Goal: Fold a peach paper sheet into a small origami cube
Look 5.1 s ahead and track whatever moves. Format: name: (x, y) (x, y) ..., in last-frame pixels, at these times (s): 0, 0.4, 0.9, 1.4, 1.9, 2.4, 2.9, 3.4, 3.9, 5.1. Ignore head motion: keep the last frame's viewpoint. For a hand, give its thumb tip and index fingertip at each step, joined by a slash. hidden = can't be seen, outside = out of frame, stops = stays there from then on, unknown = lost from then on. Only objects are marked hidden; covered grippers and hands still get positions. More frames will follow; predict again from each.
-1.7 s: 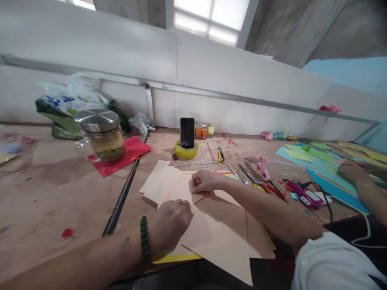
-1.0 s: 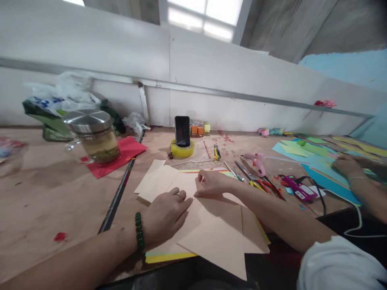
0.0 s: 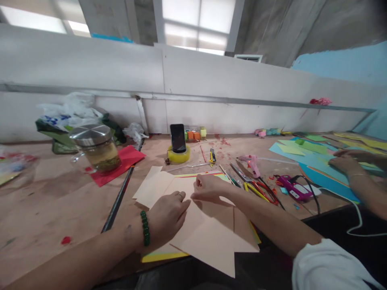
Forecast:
small folded peach origami paper: (189, 194) (189, 196) (188, 190) (185, 187) (186, 192) (182, 188) (183, 188) (185, 181) (186, 185) (183, 176)
left hand: (184, 210)/(186, 212) (179, 212)/(178, 216) (179, 196)/(178, 204) (186, 187)/(188, 200) (193, 199)/(190, 196) (185, 187)/(184, 195) (189, 191)/(184, 199) (184, 183)/(181, 190) (185, 186)/(181, 194) (182, 182)/(180, 180)
right hand: (194, 196)/(199, 190) (199, 193)/(200, 189) (192, 189)/(192, 185) (189, 185)/(192, 188) (187, 191)/(186, 177) (192, 184)/(189, 174) (191, 189)/(189, 184) (193, 178)/(191, 168) (189, 182)/(191, 174) (189, 179)/(194, 177)

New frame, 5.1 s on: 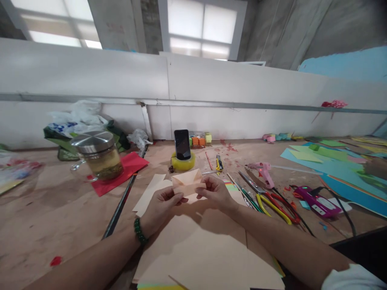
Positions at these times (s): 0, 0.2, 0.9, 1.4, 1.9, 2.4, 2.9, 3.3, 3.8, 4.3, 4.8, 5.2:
small folded peach origami paper: (187, 186) (189, 186) (187, 190) (187, 187) (193, 183) (191, 195) (187, 194) (190, 185) (189, 187) (187, 187) (195, 183) (185, 195)
left hand: (187, 194)/(184, 190) (186, 193)/(176, 176) (192, 200)/(184, 209) (184, 190)/(178, 202) (187, 196)/(179, 177) (185, 194)/(185, 184) (182, 189)/(179, 198) (181, 192)/(177, 176) (187, 194)/(187, 196) (187, 193)/(179, 182) (190, 195)/(184, 197) (187, 193)/(188, 201)
right hand: (195, 190)/(200, 187) (195, 190)/(199, 172) (192, 200)/(195, 181) (197, 195)/(193, 184) (193, 192)/(195, 187) (197, 188)/(198, 179) (203, 203)/(191, 191) (199, 192)/(194, 187) (195, 193)/(195, 195) (194, 193)/(197, 172) (200, 185)/(200, 170) (196, 192)/(196, 174)

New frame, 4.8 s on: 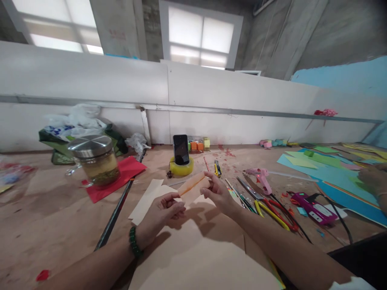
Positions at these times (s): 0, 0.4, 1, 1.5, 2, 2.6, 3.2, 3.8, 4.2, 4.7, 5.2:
small folded peach origami paper: (193, 189) (183, 202) (188, 201) (184, 201) (186, 206) (183, 203) (187, 193) (187, 194) (185, 197) (184, 197) (192, 197)
left hand: (189, 202)/(183, 204) (186, 199)/(186, 208) (185, 198)/(183, 198) (188, 199)/(188, 208) (186, 202)/(179, 215) (186, 199)/(186, 204) (174, 201)/(177, 179) (186, 201)/(179, 183) (190, 203)/(183, 198) (182, 195)/(178, 193) (186, 204)/(175, 180)
right hand: (198, 192)/(198, 176) (195, 199)/(195, 180) (196, 198)/(196, 176) (193, 201)/(192, 181) (194, 200)/(195, 202) (199, 193)/(192, 182) (196, 201)/(192, 200) (193, 200)/(195, 190) (192, 201)/(195, 176) (192, 204)/(190, 194) (195, 193)/(200, 195)

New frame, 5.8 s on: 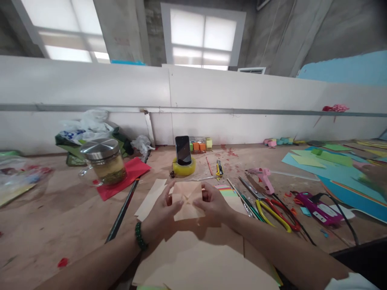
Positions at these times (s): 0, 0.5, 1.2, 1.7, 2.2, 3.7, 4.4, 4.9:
small folded peach origami paper: (188, 200) (185, 189) (184, 192) (185, 196) (186, 198) (181, 197) (182, 199) (177, 198)
left hand: (187, 201)/(185, 186) (185, 190)/(179, 197) (183, 199)/(174, 204) (185, 192)/(178, 204) (180, 191)/(183, 200) (173, 195)/(174, 194) (174, 194)/(177, 195) (163, 181)/(162, 184)
right hand: (193, 203)/(193, 193) (197, 183)/(199, 175) (190, 190)/(190, 188) (194, 191)/(192, 191) (203, 178)/(204, 180) (185, 198)/(184, 195) (187, 200)/(181, 190) (186, 200)/(181, 190)

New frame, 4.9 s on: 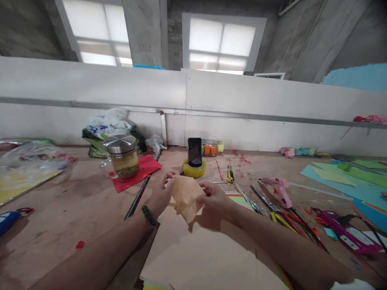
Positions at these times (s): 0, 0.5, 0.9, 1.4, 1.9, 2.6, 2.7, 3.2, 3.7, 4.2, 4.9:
small folded peach origami paper: (187, 197) (192, 182) (192, 206) (190, 207) (190, 209) (190, 210) (192, 209) (197, 206) (197, 200) (195, 210) (196, 212)
left hand: (175, 179)/(174, 182) (192, 185)/(196, 192) (189, 210)/(190, 208) (184, 209)/(192, 202) (188, 206)/(188, 206) (187, 205)/(181, 206) (186, 209)/(186, 207) (195, 195)/(187, 206) (190, 194)/(187, 197) (193, 202)/(189, 204) (194, 202)/(191, 205)
right hand: (196, 201)/(191, 190) (196, 190)/(196, 183) (197, 194)/(196, 186) (198, 200)/(199, 199) (199, 199)/(200, 202) (198, 199)/(197, 201) (198, 195)/(196, 195) (201, 188)/(200, 179) (201, 188)/(201, 176) (199, 196)/(197, 182) (197, 199)/(193, 184)

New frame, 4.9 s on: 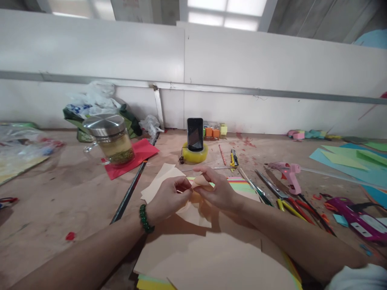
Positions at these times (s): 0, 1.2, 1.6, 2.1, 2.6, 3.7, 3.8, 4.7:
small folded peach origami paper: (196, 201) (190, 191) (186, 184) (188, 184) (193, 189) (193, 192) (193, 194) (196, 200)
left hand: (193, 192)/(190, 194) (184, 185)/(185, 185) (181, 181)/(182, 180) (180, 182)/(180, 181) (190, 182)/(190, 183) (190, 180)/(189, 182) (190, 181)/(189, 184) (187, 188)/(193, 193)
right hand: (197, 187)/(192, 172) (201, 183)/(196, 181) (196, 196)/(196, 201) (196, 189)/(201, 190) (196, 182)/(198, 187) (196, 183)/(195, 181) (196, 185)/(194, 184) (192, 189)/(192, 191)

